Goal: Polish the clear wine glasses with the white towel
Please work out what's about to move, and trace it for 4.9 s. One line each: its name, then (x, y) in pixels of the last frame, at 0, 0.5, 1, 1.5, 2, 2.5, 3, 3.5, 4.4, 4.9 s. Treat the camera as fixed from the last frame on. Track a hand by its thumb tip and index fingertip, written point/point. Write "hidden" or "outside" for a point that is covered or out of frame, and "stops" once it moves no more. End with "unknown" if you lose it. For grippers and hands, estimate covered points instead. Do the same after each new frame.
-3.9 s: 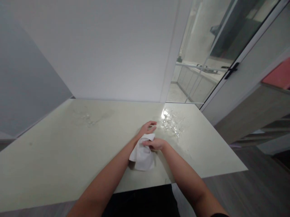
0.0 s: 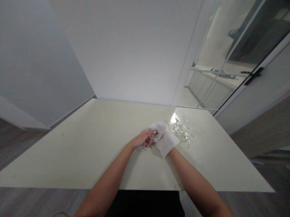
white towel: hidden (159, 138) (159, 136) (160, 137) (161, 137) (160, 139) (156, 139) (155, 140) (158, 140) (157, 150)
clear wine glass: (148, 140) (150, 137) (152, 134) (154, 131) (155, 129) (154, 130) (152, 131) (151, 130) (155, 130) (151, 132)
left hand: (154, 131)/(157, 137) (154, 131)/(154, 138) (149, 126)/(151, 132) (146, 125)/(148, 131) (151, 129)/(150, 128) (147, 127)/(146, 129) (144, 122)/(144, 129) (146, 125)/(143, 129) (153, 129)/(154, 134) (151, 133)/(154, 126)

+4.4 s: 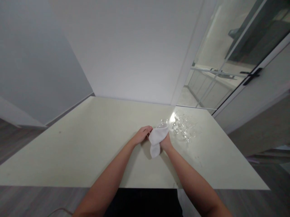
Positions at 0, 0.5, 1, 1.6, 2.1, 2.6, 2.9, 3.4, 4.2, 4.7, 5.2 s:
white towel: (157, 139) (156, 149) (156, 148) (156, 147) (154, 136) (153, 141) (154, 144) (153, 141) (156, 145) stops
clear wine glass: (154, 129) (150, 131) (151, 130) (152, 130) (147, 124) (148, 124) (153, 128) (145, 122) (151, 135) stops
left hand: (153, 128)/(153, 133) (150, 131)/(154, 125) (150, 132)/(152, 124) (152, 131)/(154, 124) (146, 123)/(144, 117) (150, 129)/(147, 117) (157, 136)/(154, 120) (150, 127)/(143, 114) (152, 140)/(158, 129) stops
right hand: (155, 133)/(155, 132) (149, 139)/(148, 140) unknown

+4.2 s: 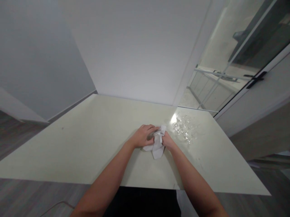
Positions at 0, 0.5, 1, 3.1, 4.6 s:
left hand: (154, 139)/(160, 129) (154, 139)/(159, 130) (154, 139)/(159, 130) (158, 135)/(156, 129) (159, 142)/(156, 132)

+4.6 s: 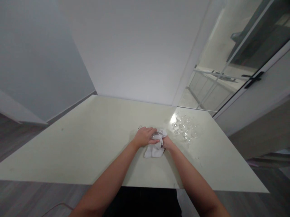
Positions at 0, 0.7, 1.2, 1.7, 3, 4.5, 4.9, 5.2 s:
white towel: (156, 145) (157, 144) (160, 135) (157, 150) (151, 172) (200, 159) (197, 152) (194, 151)
clear wine glass: (152, 134) (152, 134) (151, 131) (149, 124) (166, 138) (176, 133) stops
left hand: (160, 142)/(156, 132) (159, 140)/(156, 132) (157, 135)/(154, 124) (153, 127)/(151, 121) (162, 148)/(162, 146) (179, 158)/(180, 145) (183, 157)/(183, 144) (182, 156)/(181, 144)
right hand: (154, 141)/(152, 138) (153, 139)/(153, 137) (158, 134)/(157, 129) (151, 144)/(150, 141) (147, 165)/(141, 163) (197, 151)/(200, 149) (194, 145)/(195, 141) (192, 145)/(193, 143)

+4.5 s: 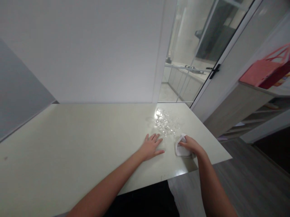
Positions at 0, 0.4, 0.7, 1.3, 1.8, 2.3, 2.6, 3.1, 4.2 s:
white towel: (183, 148) (180, 142) (177, 142) (175, 142) (177, 151) (129, 137) (131, 141) stops
left hand: (164, 152)/(163, 140) (167, 150)/(166, 138) (167, 150)/(165, 139) (166, 149)/(163, 138) (150, 133)/(149, 130) (123, 124)/(128, 124) (133, 130)/(133, 127) (133, 133)/(132, 128) (134, 133)/(132, 128)
right hand: (179, 141)/(182, 139) (176, 137)/(177, 133) (174, 137)/(175, 135) (171, 135)/(173, 135) (175, 137)/(170, 142) (137, 125)/(129, 128) (133, 126)/(130, 127) (129, 131)/(130, 127) (129, 131)/(129, 126)

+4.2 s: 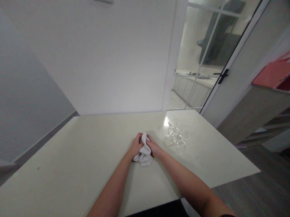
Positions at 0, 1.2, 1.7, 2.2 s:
white towel: (144, 151) hidden hidden (151, 174)
clear wine glass: (174, 126) hidden (181, 129) (176, 129)
left hand: (148, 142)/(145, 137) (184, 131)/(186, 125) (180, 129)/(185, 127) (170, 129)/(173, 129)

